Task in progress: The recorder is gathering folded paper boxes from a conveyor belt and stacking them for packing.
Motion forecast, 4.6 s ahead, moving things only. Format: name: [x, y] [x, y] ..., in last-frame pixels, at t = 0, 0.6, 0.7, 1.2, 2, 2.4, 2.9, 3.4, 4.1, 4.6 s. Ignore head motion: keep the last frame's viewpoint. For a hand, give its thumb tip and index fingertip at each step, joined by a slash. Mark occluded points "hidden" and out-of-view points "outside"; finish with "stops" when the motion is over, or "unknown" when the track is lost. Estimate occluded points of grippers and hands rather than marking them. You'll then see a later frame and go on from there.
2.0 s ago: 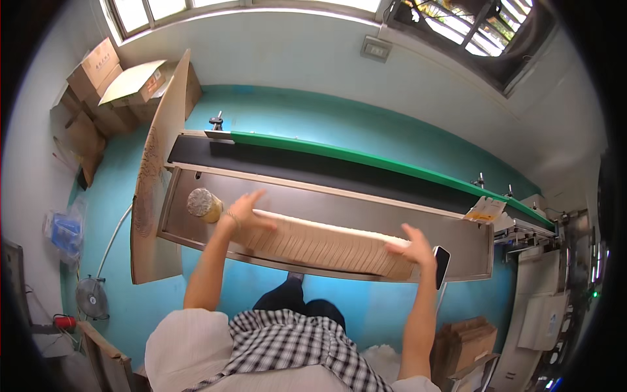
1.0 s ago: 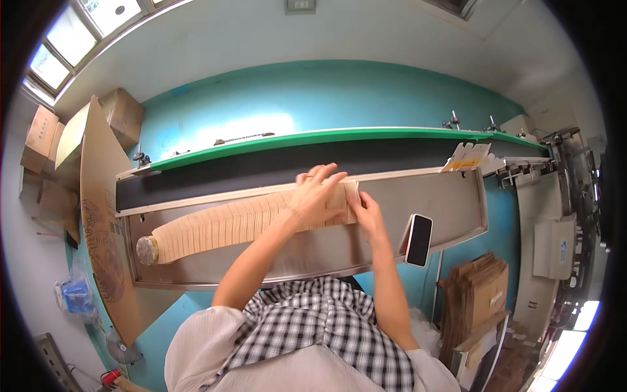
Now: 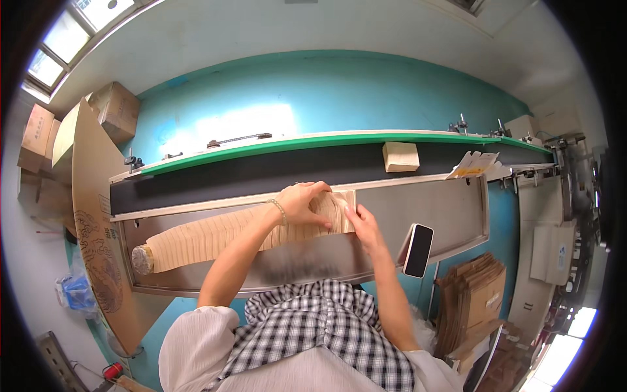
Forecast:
long row of folded tan paper: [245, 231] [235, 233] [233, 233] [228, 233] [244, 231] [239, 231] [222, 237] [221, 236] [214, 238] [211, 237]
small bundle of folded paper: [345, 211] [393, 155] [393, 155] [393, 155] [393, 155] [393, 155] hidden hidden hidden hidden
small bundle of folded paper: hidden [340, 209] [344, 195] [401, 150] [401, 150] [401, 150] [401, 150] hidden hidden hidden
small bundle of folded paper: hidden hidden hidden [325, 209] [471, 160] [471, 160] [471, 160] [471, 160] hidden hidden
small bundle of folded paper: hidden hidden hidden hidden [389, 220] [448, 164] [448, 164] [448, 164] [448, 164] hidden
small bundle of folded paper: hidden hidden hidden hidden hidden [380, 234] [411, 163] stops
small bundle of folded paper: hidden hidden hidden hidden hidden hidden hidden [332, 179] [417, 162] [417, 162]
small bundle of folded paper: hidden hidden hidden hidden hidden hidden hidden hidden [319, 168] [365, 172]
left hand: [328, 226]/[328, 190] [321, 227]/[321, 187] [323, 227]/[323, 190] [311, 228]/[314, 188] [299, 228]/[300, 193] [292, 228]/[296, 191] [295, 227]/[292, 195] [293, 228]/[289, 196] [284, 230]/[280, 198] [278, 234]/[276, 194]
right hand: [346, 206]/[342, 204] [338, 202]/[335, 201] [346, 192]/[344, 190] [328, 204]/[326, 201] [315, 197]/[319, 194] [295, 201]/[298, 200] [316, 184]/[314, 192] [324, 181]/[323, 182] [325, 168]/[320, 172] [287, 205]/[287, 206]

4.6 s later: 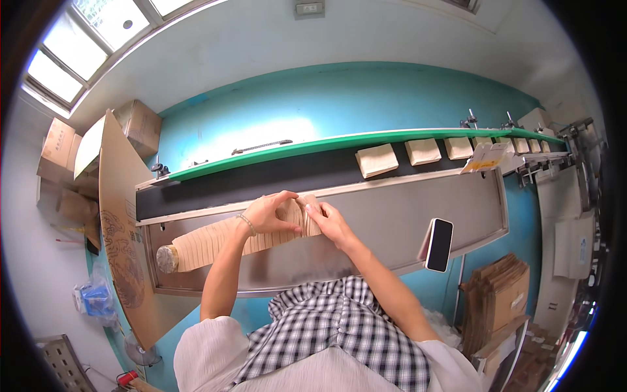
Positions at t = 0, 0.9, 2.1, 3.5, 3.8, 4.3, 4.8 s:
long row of folded tan paper: [233, 237] [227, 239] [217, 244] [216, 240] [216, 242] [213, 241] [212, 239]
small bundle of folded paper: [310, 216] [319, 157] [319, 157] hidden hidden hidden hidden
small bundle of folded paper: hidden hidden hidden [261, 217] [294, 169] [394, 150] [394, 150]
small bundle of folded paper: hidden hidden hidden hidden hidden [266, 218] [355, 156]
left hand: [299, 233]/[296, 196] [288, 233]/[286, 197] [270, 234]/[269, 200] [258, 238]/[258, 203] [259, 237]/[257, 202] [253, 235]/[250, 204] [247, 236]/[243, 202]
right hand: [306, 205]/[306, 208] [292, 210]/[298, 208] [283, 204]/[288, 204] [273, 211]/[277, 209] [303, 177]/[301, 184] [273, 218]/[279, 217] [261, 211]/[263, 213]

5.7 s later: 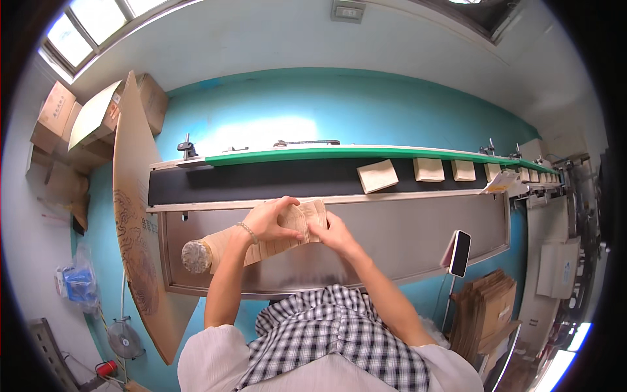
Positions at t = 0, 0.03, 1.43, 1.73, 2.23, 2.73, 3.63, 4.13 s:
long row of folded tan paper: [255, 238] [254, 238] [247, 240] [244, 238] [244, 242] [240, 241] stops
small bundle of folded paper: hidden hidden [309, 202] [386, 173] stops
small bundle of folded paper: hidden hidden hidden hidden [291, 197] [327, 174] stops
small bundle of folded paper: hidden hidden hidden hidden hidden [252, 222] [235, 183] [235, 183]
left hand: [301, 238]/[295, 202] [302, 237]/[296, 202] [286, 241]/[281, 208] [282, 240]/[277, 205] [280, 239]/[273, 210] [271, 242]/[265, 212] [259, 242]/[245, 214] [233, 255]/[210, 253]
right hand: [312, 214]/[312, 214] [314, 215]/[315, 213] [313, 201]/[312, 203] [286, 218]/[292, 212] [311, 202]/[310, 202] [286, 222]/[290, 223] [282, 202]/[282, 207] [266, 221]/[264, 221]

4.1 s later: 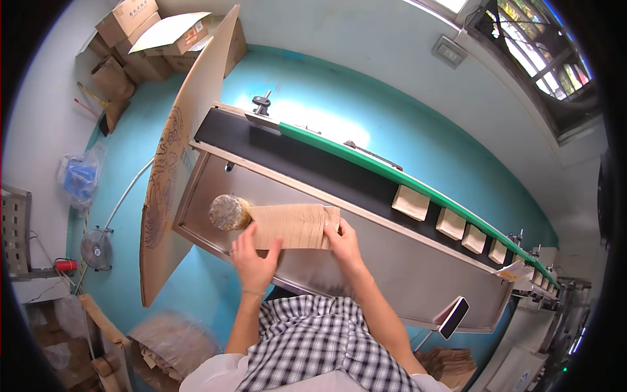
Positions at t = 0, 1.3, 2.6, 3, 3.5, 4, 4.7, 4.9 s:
long row of folded tan paper: [289, 226] [314, 219] [319, 221] [325, 224] [333, 226] [329, 223] [333, 226] [337, 226]
small bundle of folded paper: hidden hidden [376, 217] [494, 243] stops
small bundle of folded paper: hidden hidden hidden [369, 232] [477, 232] stops
small bundle of folded paper: hidden hidden hidden hidden hidden [398, 211] [455, 219] [455, 219]
left hand: [277, 241]/[252, 228] [334, 236]/[318, 198] [337, 242]/[325, 203] [340, 241]/[330, 205] [342, 239]/[328, 204] [342, 239]/[323, 199] [341, 235]/[328, 206] [347, 239]/[333, 209]
right hand: [327, 220]/[321, 219] [373, 212]/[367, 215] [368, 218]/[365, 218] [349, 223]/[345, 221] [365, 217]/[362, 218] [380, 215]/[374, 215] [376, 214]/[369, 217] [350, 224]/[342, 223]

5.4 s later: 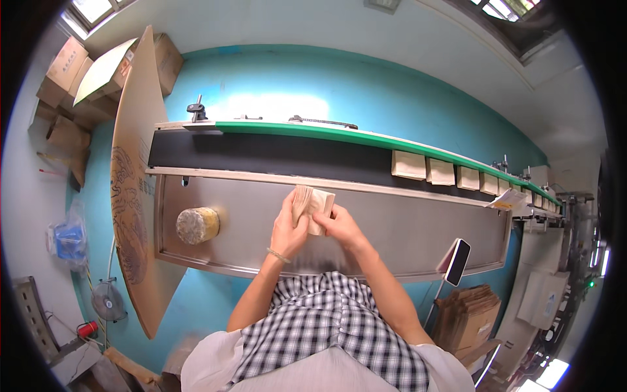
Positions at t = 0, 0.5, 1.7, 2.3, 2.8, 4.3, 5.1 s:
long row of folded tan paper: [302, 204] [337, 150] [337, 150] hidden hidden hidden hidden
small bundle of folded paper: [321, 210] [395, 157] [395, 157] hidden hidden hidden hidden
left hand: [310, 217]/[296, 190] [307, 202]/[301, 176] [232, 321]/[245, 308] [265, 382]/[268, 378] [257, 390]/[254, 388] unknown
right hand: [315, 207]/[313, 210] [345, 220]/[346, 220] [300, 248]/[302, 246] [284, 225]/[285, 221] [278, 191]/[280, 184] outside outside

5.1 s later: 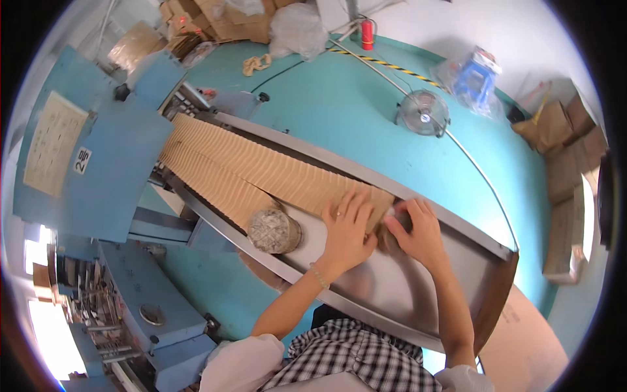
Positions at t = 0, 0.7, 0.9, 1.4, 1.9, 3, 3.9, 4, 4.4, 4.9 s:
long row of folded tan paper: [299, 182] [307, 187] [311, 189] [336, 200] [416, 243] [391, 249] [419, 243] [424, 248] [433, 249] [444, 269]
brown tape-wrapped cylindrical weight: [396, 229] [396, 289] [396, 289] [396, 289] [396, 289] [301, 177] [237, 160] stops
left hand: [370, 234]/[371, 207] [228, 140]/[216, 141] [229, 141]/[219, 141] [262, 146]/[236, 145] [362, 209]/[326, 174] [367, 217]/[345, 190] [349, 215]/[330, 187] [351, 208]/[330, 182] [378, 243]/[381, 190] [377, 240]/[384, 204]
right hand: [391, 221]/[399, 206] [385, 226]/[387, 215] [385, 225]/[387, 214] [416, 234]/[420, 224] [461, 280]/[491, 260] [297, 192]/[300, 138] [465, 248]/[487, 231] [491, 278]/[525, 268] [460, 284]/[501, 251] [464, 297]/[499, 283]

